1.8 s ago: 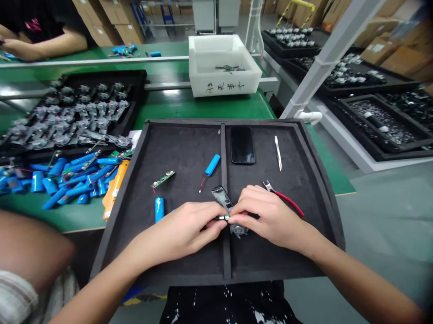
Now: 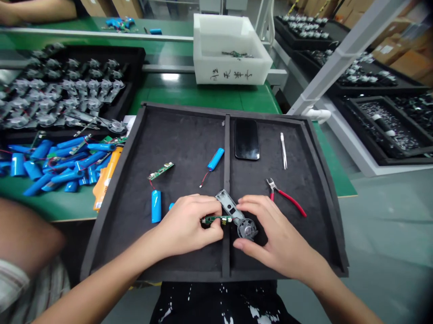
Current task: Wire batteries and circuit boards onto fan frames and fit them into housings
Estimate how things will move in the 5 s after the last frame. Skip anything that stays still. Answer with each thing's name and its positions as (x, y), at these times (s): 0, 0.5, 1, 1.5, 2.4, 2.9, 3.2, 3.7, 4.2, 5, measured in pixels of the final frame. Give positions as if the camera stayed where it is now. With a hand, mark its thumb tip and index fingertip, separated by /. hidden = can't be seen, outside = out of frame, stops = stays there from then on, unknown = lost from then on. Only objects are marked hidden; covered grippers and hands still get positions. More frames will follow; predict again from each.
grey and black fan frame: (237, 216) (234, 216) (226, 211) (226, 211) (240, 212) (224, 225) (239, 222) (287, 226) (292, 213) (270, 222)
green circuit board: (217, 220) (220, 220) (220, 221) (220, 221) (218, 221) (229, 217) (234, 213) (256, 209) (262, 206) (247, 212)
blue battery: (172, 206) (172, 206) (172, 206) (172, 206) (187, 207) (221, 200) (218, 199) (236, 199) (253, 199) (237, 202)
red-handled cutting pliers: (280, 194) (280, 194) (280, 194) (280, 194) (280, 194) (276, 200) (285, 199) (294, 241) (284, 241) (271, 242)
left hand: (214, 220)/(213, 225) (217, 220)/(218, 223) (217, 221)/(216, 225) (217, 219)/(216, 224) (208, 231)/(213, 221) (232, 221)/(235, 216) (240, 217)/(242, 212) (265, 214)/(272, 203) (264, 212)/(271, 206) (244, 218)/(256, 210)
right hand: (237, 241)/(237, 210) (232, 228)/(228, 215) (232, 222)/(226, 217) (231, 220)/(225, 218) (234, 225)/(230, 223) (271, 204)/(283, 203) (290, 209)/(291, 212) (325, 266)/(291, 244) (307, 261)/(281, 246) (293, 251)/(277, 262)

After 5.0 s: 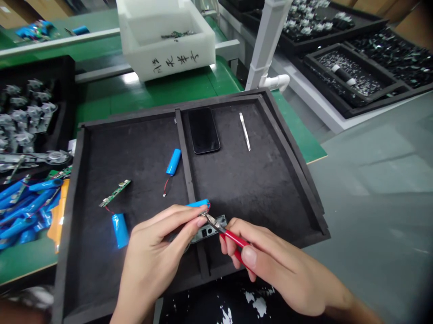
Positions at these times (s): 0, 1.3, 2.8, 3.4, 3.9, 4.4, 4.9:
grey and black fan frame: (202, 231) (201, 227) (147, 264) (142, 264) (143, 262) (140, 264) (139, 263)
green circuit board: (202, 216) (223, 252) (139, 238) (130, 238) (130, 245) stops
blue battery: (198, 204) (160, 193) hidden (164, 223) hidden hidden hidden
red-handled cutting pliers: (230, 239) (263, 187) stops
left hand: (202, 222)/(208, 212) (216, 258)/(229, 252) (144, 239)/(147, 239) (135, 244)/(140, 229) (134, 245)/(137, 231) (134, 245)/(130, 240) (133, 244)/(131, 238)
right hand: (239, 249)/(230, 262) (233, 212)/(219, 198) (151, 238)/(153, 232) (140, 242)/(139, 243) (131, 245)/(131, 245) stops

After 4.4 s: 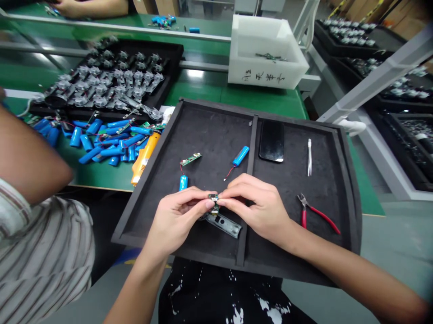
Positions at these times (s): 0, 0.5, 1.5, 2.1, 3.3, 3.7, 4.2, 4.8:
grey and black fan frame: (216, 220) (216, 219) (216, 216) (215, 212) (215, 211) (215, 210) (215, 211) (220, 208)
green circuit board: (214, 202) (213, 202) (225, 196) (232, 201) stops
left hand: (213, 203)/(215, 197) (212, 202)/(215, 196) (217, 213)/(222, 194) (204, 216)/(212, 195) (203, 216)/(212, 195) (204, 215)/(212, 195) (204, 216)/(212, 195) (227, 202)/(236, 185)
right hand: (221, 203)/(219, 201) (221, 203)/(219, 202) (235, 196)/(224, 182) (229, 205)/(230, 205) (231, 202)/(231, 203) (232, 202)/(232, 203) (231, 202)/(231, 203) (229, 202)/(234, 206)

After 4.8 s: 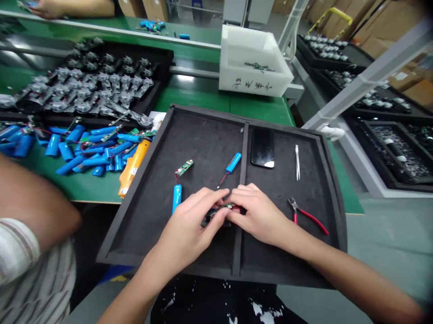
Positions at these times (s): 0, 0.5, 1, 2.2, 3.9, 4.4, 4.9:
grey and black fan frame: (215, 219) (211, 218) (206, 222) (197, 224) hidden hidden hidden
green circuit board: (227, 207) (222, 204) (213, 205) (201, 208) hidden hidden (206, 207)
blue battery: (226, 209) (229, 209) hidden (210, 210) hidden hidden hidden
left hand: (222, 212)/(231, 195) (222, 207)/(223, 208) (213, 211)/(217, 204) (199, 214)/(203, 210) (299, 169)/(299, 168) (321, 176)/(317, 172) unknown
right hand: (223, 211)/(229, 215) (221, 210)/(227, 214) (220, 209)/(218, 212) (214, 202)/(212, 203) (216, 216)/(211, 210) (219, 217)/(218, 207) (212, 208)/(213, 208)

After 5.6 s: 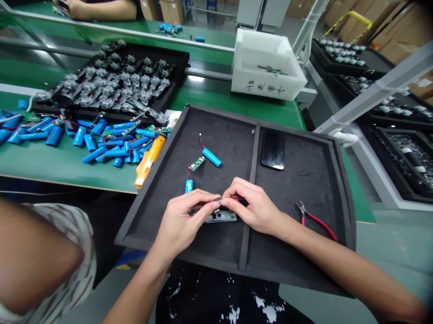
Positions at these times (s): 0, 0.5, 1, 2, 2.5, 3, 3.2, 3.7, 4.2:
grey and black fan frame: (215, 215) (213, 216) (207, 217) (220, 210) (223, 206) stops
green circuit board: (219, 202) (217, 205) (221, 206) (231, 189) stops
blue battery: hidden (240, 198) (243, 194) (248, 188) (250, 184) stops
left hand: (217, 205)/(220, 201) (214, 206)/(221, 202) (202, 213)/(207, 192) (208, 222)/(206, 197) stops
right hand: (223, 203)/(226, 204) (219, 207)/(226, 207) (220, 210)/(219, 204) (232, 192)/(238, 195) (235, 191)/(239, 193) stops

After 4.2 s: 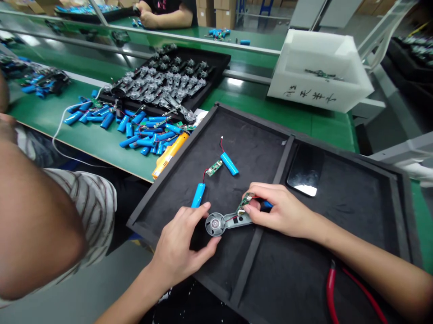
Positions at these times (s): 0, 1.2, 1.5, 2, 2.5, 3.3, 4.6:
grey and black fan frame: (228, 221) (228, 220) (228, 221) (228, 220) (228, 220) (243, 230) (265, 230)
green circuit board: (245, 202) (245, 203) (245, 203) (245, 203) (244, 204) (270, 214) (282, 207)
blue battery: (267, 204) (266, 204) (266, 204) (267, 204) (266, 205) (279, 220) (282, 218)
left hand: (211, 234)/(209, 204) (212, 232)/(211, 205) (212, 233)/(211, 205) (212, 233)/(212, 205) (214, 230)/(215, 203) (255, 237)/(244, 201) (273, 233)/(264, 201)
right hand: (247, 208)/(250, 211) (247, 209)/(250, 210) (246, 209)/(250, 210) (247, 209)/(249, 210) (247, 210)/(249, 211) (254, 233)/(256, 227) (270, 235)/(262, 229)

